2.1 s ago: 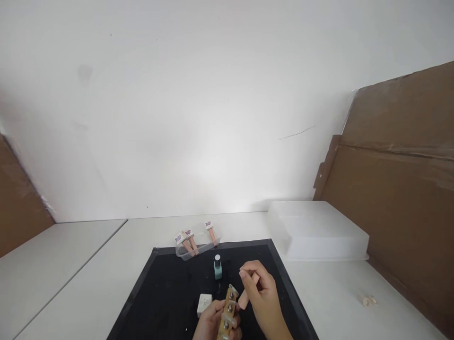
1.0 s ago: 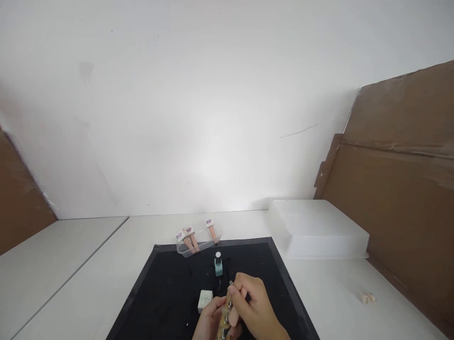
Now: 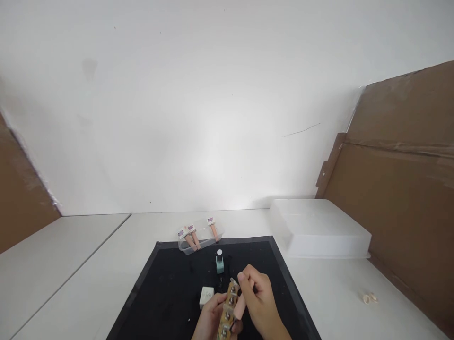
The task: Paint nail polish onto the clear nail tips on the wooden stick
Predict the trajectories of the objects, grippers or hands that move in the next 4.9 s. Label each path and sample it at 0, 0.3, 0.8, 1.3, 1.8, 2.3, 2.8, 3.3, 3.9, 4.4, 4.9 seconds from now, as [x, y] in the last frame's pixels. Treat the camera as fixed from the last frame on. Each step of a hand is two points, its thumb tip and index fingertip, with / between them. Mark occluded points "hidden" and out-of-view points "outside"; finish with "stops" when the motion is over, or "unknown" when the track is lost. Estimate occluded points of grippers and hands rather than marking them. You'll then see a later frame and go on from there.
pink nail polish brush cap: [243, 299] [245, 280] [245, 277] [244, 290] [235, 298] [240, 297] [242, 305] [238, 304] [237, 306] [237, 304] [240, 304]
left hand: [232, 290]/[234, 307] [231, 290]/[240, 301] [231, 290]/[240, 299] [231, 290]/[236, 304] [231, 289]/[234, 314] [232, 289]/[235, 313] [233, 290]/[236, 311] [232, 290]/[234, 313] [233, 289]/[234, 311] stops
right hand: [237, 271]/[246, 295] [241, 270]/[250, 279] [238, 270]/[247, 277] [239, 265]/[244, 288] [227, 283]/[233, 298] [232, 279]/[240, 299] [229, 283]/[245, 305] [228, 284]/[241, 305] [227, 292]/[239, 314] [229, 293]/[237, 312] [234, 286]/[240, 307]

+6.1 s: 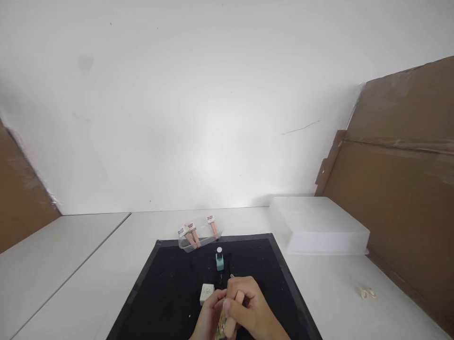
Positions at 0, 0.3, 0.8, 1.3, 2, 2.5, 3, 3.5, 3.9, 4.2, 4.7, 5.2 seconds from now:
pink nail polish brush cap: [233, 315] [239, 309] [238, 315] [234, 311] [239, 311] [239, 308] [236, 304] [233, 307] [236, 306] [237, 309] stops
right hand: [223, 299]/[239, 319] [227, 289]/[240, 312] [224, 294]/[241, 317] [226, 296]/[234, 317] [226, 289]/[240, 314] [227, 287]/[239, 311] [229, 286]/[235, 310] [227, 290]/[232, 314] [229, 287]/[235, 311] [228, 286]/[237, 312] stops

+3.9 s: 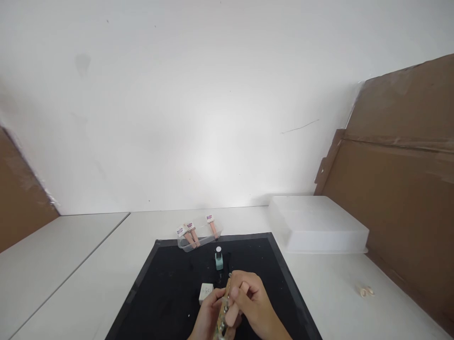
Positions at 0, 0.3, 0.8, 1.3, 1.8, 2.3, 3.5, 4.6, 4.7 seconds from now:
wooden stick with clear nail tips: [223, 314] [225, 314] [225, 314] [226, 314] [226, 312] [212, 296] [212, 291] [240, 314] [242, 311]
pink nail polish brush cap: [236, 305] [238, 308] [237, 309] [239, 310] [239, 305] [256, 279] [245, 274] [254, 265] [257, 263]
left hand: [230, 286]/[233, 299] [229, 286]/[230, 299] [230, 286]/[231, 299] [229, 286]/[231, 299] [230, 286]/[233, 299] [213, 269]/[223, 270] [213, 269]/[224, 269] [235, 288]/[242, 285] [236, 287]/[243, 285]
right hand: [230, 286]/[235, 310] [228, 285]/[238, 311] [228, 286]/[237, 312] [228, 286]/[238, 313] [231, 281]/[239, 309] [258, 254]/[254, 278] [250, 250]/[244, 272] [262, 250]/[251, 259] [265, 249]/[253, 258]

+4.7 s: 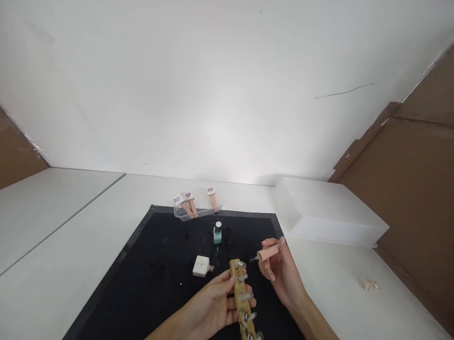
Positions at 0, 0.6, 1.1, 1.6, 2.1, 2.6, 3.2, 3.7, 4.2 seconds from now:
wooden stick with clear nail tips: [243, 304] [244, 294] stops
pink nail polish brush cap: [267, 252] [266, 259] [264, 265] [263, 266] [261, 267] [261, 266] [264, 263] stops
right hand: [280, 237]/[263, 245] [261, 252]/[264, 262] [258, 258]/[261, 266] [257, 260]/[260, 269] [254, 263]/[257, 271] [253, 262]/[257, 271] [254, 257]/[261, 266] [258, 254]/[262, 262] [253, 255]/[260, 264]

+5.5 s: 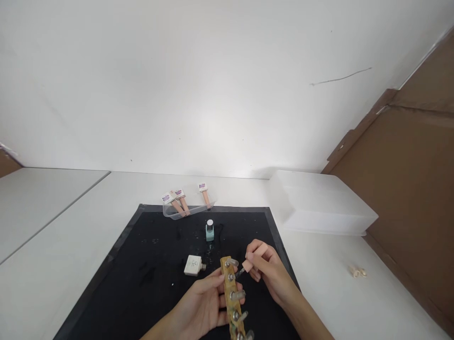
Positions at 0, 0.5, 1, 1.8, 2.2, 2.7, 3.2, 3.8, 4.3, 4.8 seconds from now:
pink nail polish brush cap: [253, 259] [254, 255] [257, 253] [257, 256] [261, 249] [259, 254] [263, 250] [262, 253] stops
left hand: [226, 274]/[235, 271] [225, 271]/[234, 269] [225, 270]/[235, 268] [225, 270]/[235, 270] [230, 277]/[239, 274] [230, 279]/[238, 275] [230, 279]/[238, 277] [231, 280]/[239, 278] stops
right hand: [246, 250]/[250, 259] [247, 247]/[251, 254] [249, 244]/[253, 254] [251, 245]/[255, 255] [258, 240]/[256, 250] [251, 244]/[255, 253] [257, 241]/[259, 253] [253, 244]/[258, 255] [253, 248]/[256, 259] [253, 248]/[257, 261]

